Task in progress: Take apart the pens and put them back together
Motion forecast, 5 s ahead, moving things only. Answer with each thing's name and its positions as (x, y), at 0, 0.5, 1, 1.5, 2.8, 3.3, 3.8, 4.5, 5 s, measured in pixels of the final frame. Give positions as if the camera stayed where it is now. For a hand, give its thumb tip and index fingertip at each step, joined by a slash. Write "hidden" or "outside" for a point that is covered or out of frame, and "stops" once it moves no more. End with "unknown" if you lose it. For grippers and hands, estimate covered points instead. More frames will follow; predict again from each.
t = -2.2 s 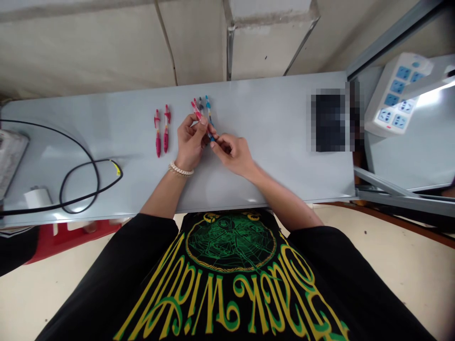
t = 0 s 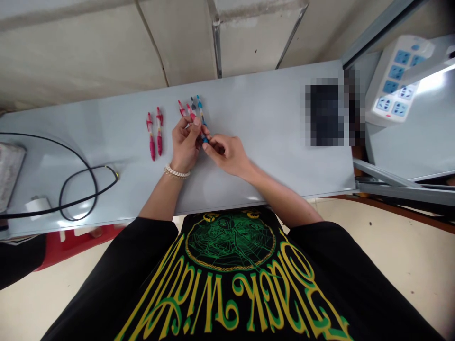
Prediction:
pink and clear pen barrel: (194, 119) (196, 119) (196, 120) (196, 119) (192, 119) (196, 123) (200, 122) (184, 120) (182, 120)
blue pen grip section: (205, 140) (206, 142) (205, 141) (205, 141) (207, 144) (207, 153) (209, 157) (207, 137) (208, 133)
left hand: (199, 117)/(199, 124) (200, 119)/(200, 125) (200, 118)/(201, 125) (200, 119)/(200, 125) (198, 120)/(197, 124) (203, 123)/(201, 127) (207, 126)/(205, 130) (191, 118)/(191, 122) (190, 117)/(190, 123)
right hand: (198, 144)/(213, 153) (201, 146)/(210, 153) (201, 146)/(211, 154) (201, 147)/(211, 154) (204, 145)/(210, 136) (205, 140)/(204, 135) (209, 143)/(211, 140) (205, 136)/(210, 148) (207, 137)/(206, 134)

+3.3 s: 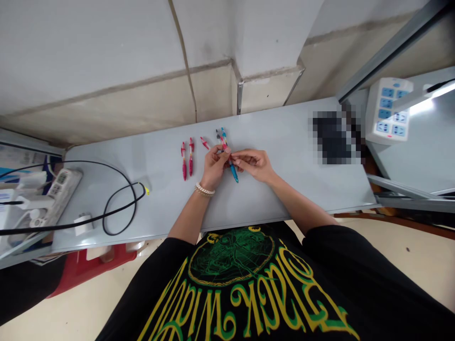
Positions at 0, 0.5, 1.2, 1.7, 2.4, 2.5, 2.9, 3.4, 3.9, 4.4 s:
pink and clear pen barrel: (225, 149) (228, 148) (216, 147) stops
blue pen grip section: (234, 172) (235, 176) (233, 159) stops
left hand: (233, 148)/(227, 151) (236, 151)/(230, 154) (224, 145)/(219, 148) stops
right hand: (234, 161)/(230, 157) (237, 163)/(236, 161) (233, 159)/(234, 168) (234, 159)/(230, 157) (235, 156)/(233, 157) (233, 159)/(234, 158) (234, 159)/(234, 156) (235, 157)/(235, 158) (239, 158)/(237, 164) (234, 159)/(232, 160)

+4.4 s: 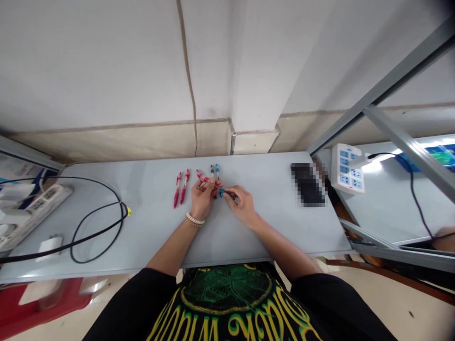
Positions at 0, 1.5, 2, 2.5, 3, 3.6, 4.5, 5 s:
pink and clear pen barrel: (208, 182) (197, 178) (203, 180) (205, 178) (204, 179) (203, 178) (207, 181) (207, 180)
left hand: (215, 178)/(210, 182) (205, 172)/(202, 178) (203, 175)/(204, 175) (207, 177)/(207, 176) (212, 178)/(206, 177) (212, 176)/(204, 177) (217, 180)/(208, 180) (216, 178)/(207, 180)
right hand: (224, 193)/(222, 193) (225, 200)/(220, 196) (223, 200)/(219, 195) (221, 203)/(217, 199) (221, 202)/(216, 199) (223, 198)/(218, 194) (227, 190)/(224, 187) (228, 190)/(224, 189)

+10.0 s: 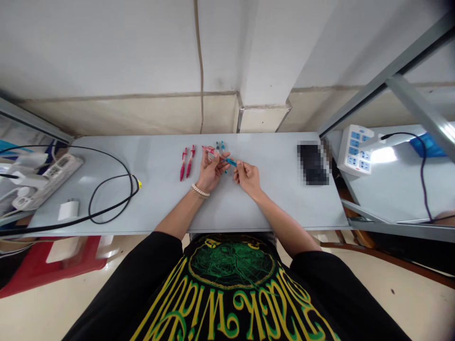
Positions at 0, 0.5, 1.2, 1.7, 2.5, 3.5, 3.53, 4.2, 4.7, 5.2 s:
pink and clear pen barrel: (213, 152) (212, 153) (213, 153) (215, 155) (216, 155) (201, 160) (201, 161) (202, 152) (193, 148) (195, 152)
blue pen grip section: (232, 163) (231, 163) (226, 167) (224, 169) (224, 168) (217, 177) (217, 177) (211, 173) (201, 171) (192, 170)
left hand: (220, 150)/(215, 148) (220, 150)/(214, 148) (219, 150)/(211, 141) (219, 151)/(213, 143) (219, 152)/(216, 144) (188, 144)/(203, 156) (188, 144)/(203, 156) (203, 146)/(197, 151) (201, 159)/(201, 154) (218, 159)/(214, 161)
right hand: (236, 160)/(234, 172) (233, 163)/(232, 168) (225, 169)/(229, 178) (225, 172)/(226, 178) (221, 170)/(226, 179) (223, 173)/(224, 178) (223, 173)/(224, 178) (227, 169)/(227, 170) stops

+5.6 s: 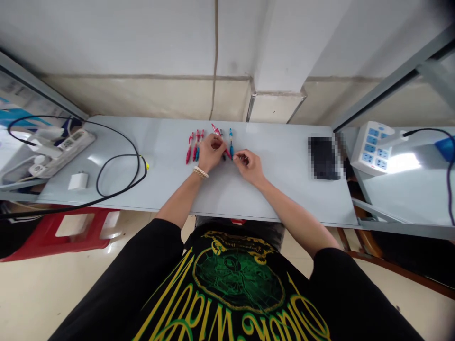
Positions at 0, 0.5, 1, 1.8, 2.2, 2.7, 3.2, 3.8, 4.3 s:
pink and clear pen barrel: (217, 132) (218, 132) (218, 137) (220, 138) (221, 138) (218, 137) (218, 137) (203, 134) (210, 135)
pink pen grip section: (227, 152) (235, 148) (241, 152) (239, 148) (237, 148) (236, 146) (242, 152) (240, 147) (245, 146)
left hand: (228, 142)/(221, 142) (230, 139)/(230, 140) (231, 140)/(231, 144) (231, 139)/(228, 143) (232, 140)/(229, 143) (232, 139)/(227, 144) (230, 137)/(227, 143) (209, 129)/(212, 135) (217, 130)/(218, 137)
right hand: (232, 156)/(233, 158) (235, 151)/(231, 153) (237, 151)/(234, 148) (238, 150)/(240, 147) (237, 150)/(238, 147) (237, 148)/(235, 149) (235, 151)/(235, 148) (240, 146)/(239, 147) (248, 140)/(242, 150)

